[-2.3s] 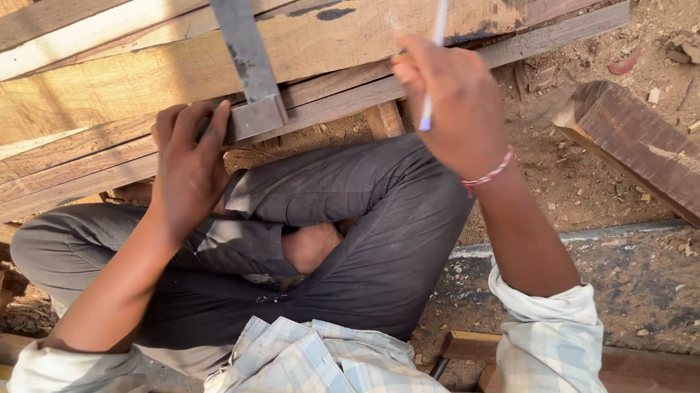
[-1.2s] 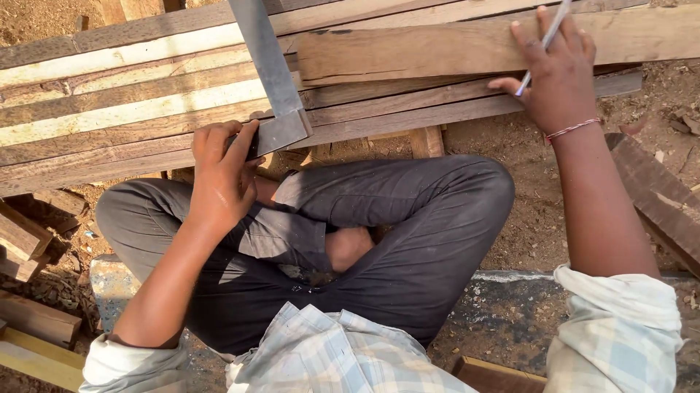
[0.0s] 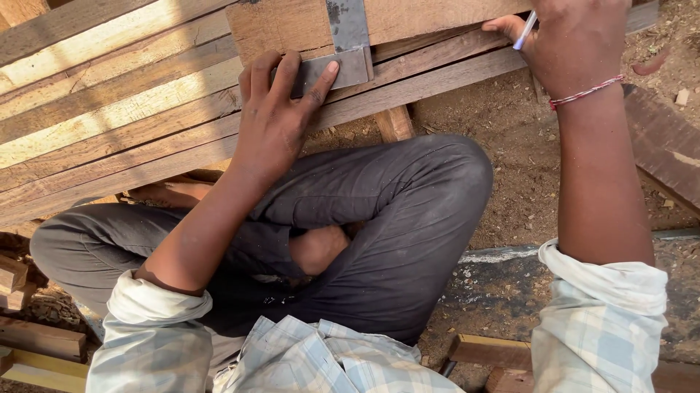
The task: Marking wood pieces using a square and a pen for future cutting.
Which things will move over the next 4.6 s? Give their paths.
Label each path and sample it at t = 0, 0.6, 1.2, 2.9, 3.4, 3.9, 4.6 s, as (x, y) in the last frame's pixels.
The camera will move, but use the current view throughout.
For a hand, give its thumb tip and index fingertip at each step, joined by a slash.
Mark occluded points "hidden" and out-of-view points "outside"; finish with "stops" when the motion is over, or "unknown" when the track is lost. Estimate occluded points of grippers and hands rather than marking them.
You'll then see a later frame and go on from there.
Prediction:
white pen with blue end: (526, 29) (467, 39) (482, 37) (429, 12) hidden hidden (438, 40)
right hand: (500, 39)/(538, 4) (444, 6)/outside (431, 21)/(429, 27) outside unknown

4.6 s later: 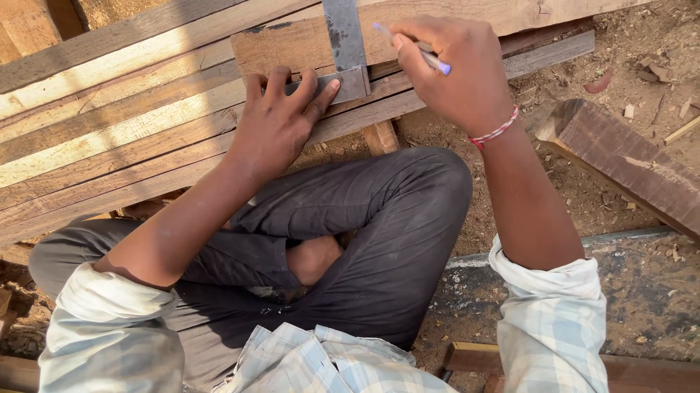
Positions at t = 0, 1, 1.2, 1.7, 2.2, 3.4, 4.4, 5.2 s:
metal try square: (348, 49) (150, 83) (149, 73) (185, 74) (185, 74) (185, 74) (176, 92) (161, 71)
white pen with blue end: (416, 49) (458, 106) (476, 86) (569, 81) (564, 89) (182, 175) (170, 41) (146, 62)
smooth light brown plank: (437, 15) (437, 15) (437, 15) (588, 35) (454, 185) hidden outside outside
rough-sawn dark brown plank: (115, 39) (115, 39) (115, 39) (115, 39) (115, 39) (115, 39) (147, 88) (54, 169)
left hand: (307, 113)/(333, 79) (186, 178)/(173, 141) (226, 149)/(183, 100) (338, 114)/(324, 28) (234, 278)/(195, 235) outside (207, 168)/(164, 158) (219, 178)/(157, 173)
right hand: (400, 47)/(393, 35) (440, 104)/(442, 75) (458, 80)/(453, 62) (574, 49)/(580, 40) (551, 35)/(538, 16) (175, 199)/(172, 185) (159, 74)/(177, 55) (170, 137)/(155, 91)

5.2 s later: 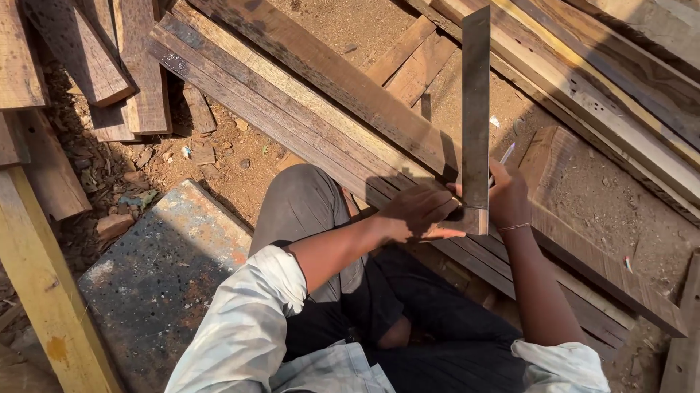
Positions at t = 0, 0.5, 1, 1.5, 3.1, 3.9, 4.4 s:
metal try square: (476, 153) (456, 149) (485, 169) (487, 191) (571, 269) stops
white pen with blue end: (504, 158) (489, 162) outside hidden hidden hidden hidden
rough-sawn dark brown plank: (416, 136) (402, 146) (479, 184) (512, 202) (538, 217) (540, 219) (550, 224)
left hand: (457, 238)/(457, 205) (460, 220)/(459, 183) (475, 236)/(493, 204) (480, 255)/(506, 228) (568, 306)/(603, 306) stops
right hand: (451, 185)/(475, 162) (452, 194)/(473, 161) (680, 334)/outside (645, 344)/(690, 335) (613, 334)/(628, 356) (611, 333)/(620, 353) unknown

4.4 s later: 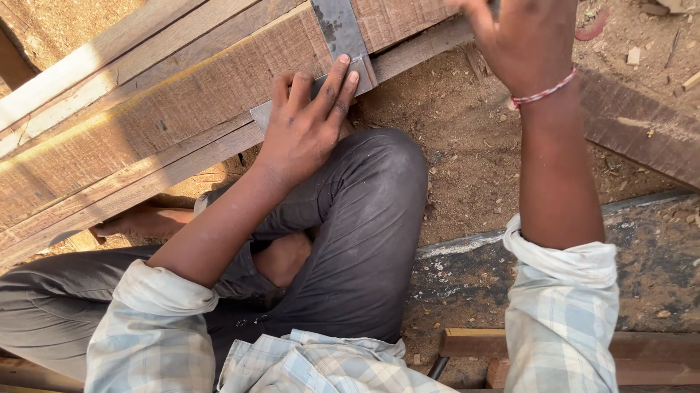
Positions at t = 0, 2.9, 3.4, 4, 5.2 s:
metal try square: (342, 35) (352, 36) (350, 33) (354, 33) outside
white pen with blue end: hidden hidden (419, 25) (422, 10) (147, 64)
rough-sawn dark brown plank: (213, 90) (213, 90) (213, 90) (213, 90) (140, 129)
left hand: (333, 108)/(351, 71) (337, 106)/(357, 70) (337, 106)/(356, 67) (342, 107)/(359, 70) outside

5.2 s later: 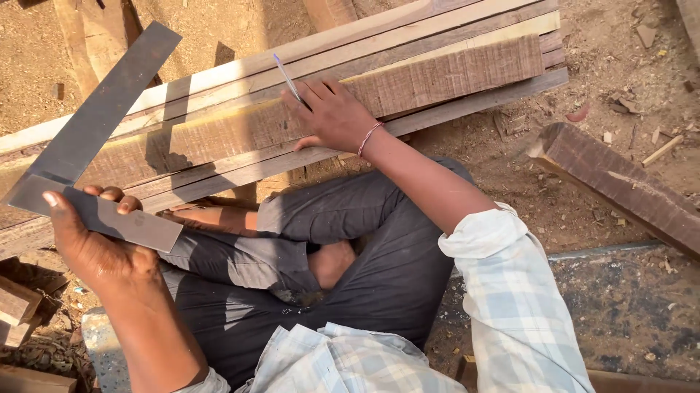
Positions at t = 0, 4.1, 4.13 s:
metal try square: (82, 140) (385, 76) (385, 75)
rough-sawn dark brown plank: (257, 126) (412, 56) (413, 55)
left hand: (41, 202)/(69, 191) (355, 111)/(373, 86) (357, 112)/(374, 86)

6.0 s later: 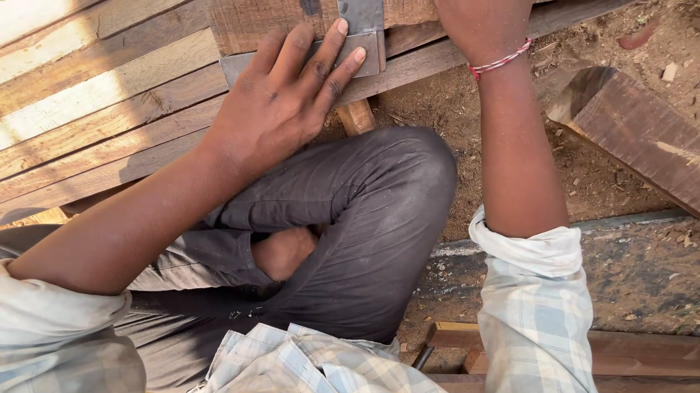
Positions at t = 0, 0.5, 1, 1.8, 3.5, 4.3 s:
metal try square: (363, 24) (360, 28) (359, 25) (360, 30) (368, 41) (380, 35)
white pen with blue end: hidden hidden hidden hidden (513, 23) (465, 69)
left hand: (315, 83)/(355, 48) (309, 84)/(350, 52) (307, 83)/(357, 44) (304, 80)/(353, 41) (308, 116)/(357, 78) (312, 105)/(372, 76)

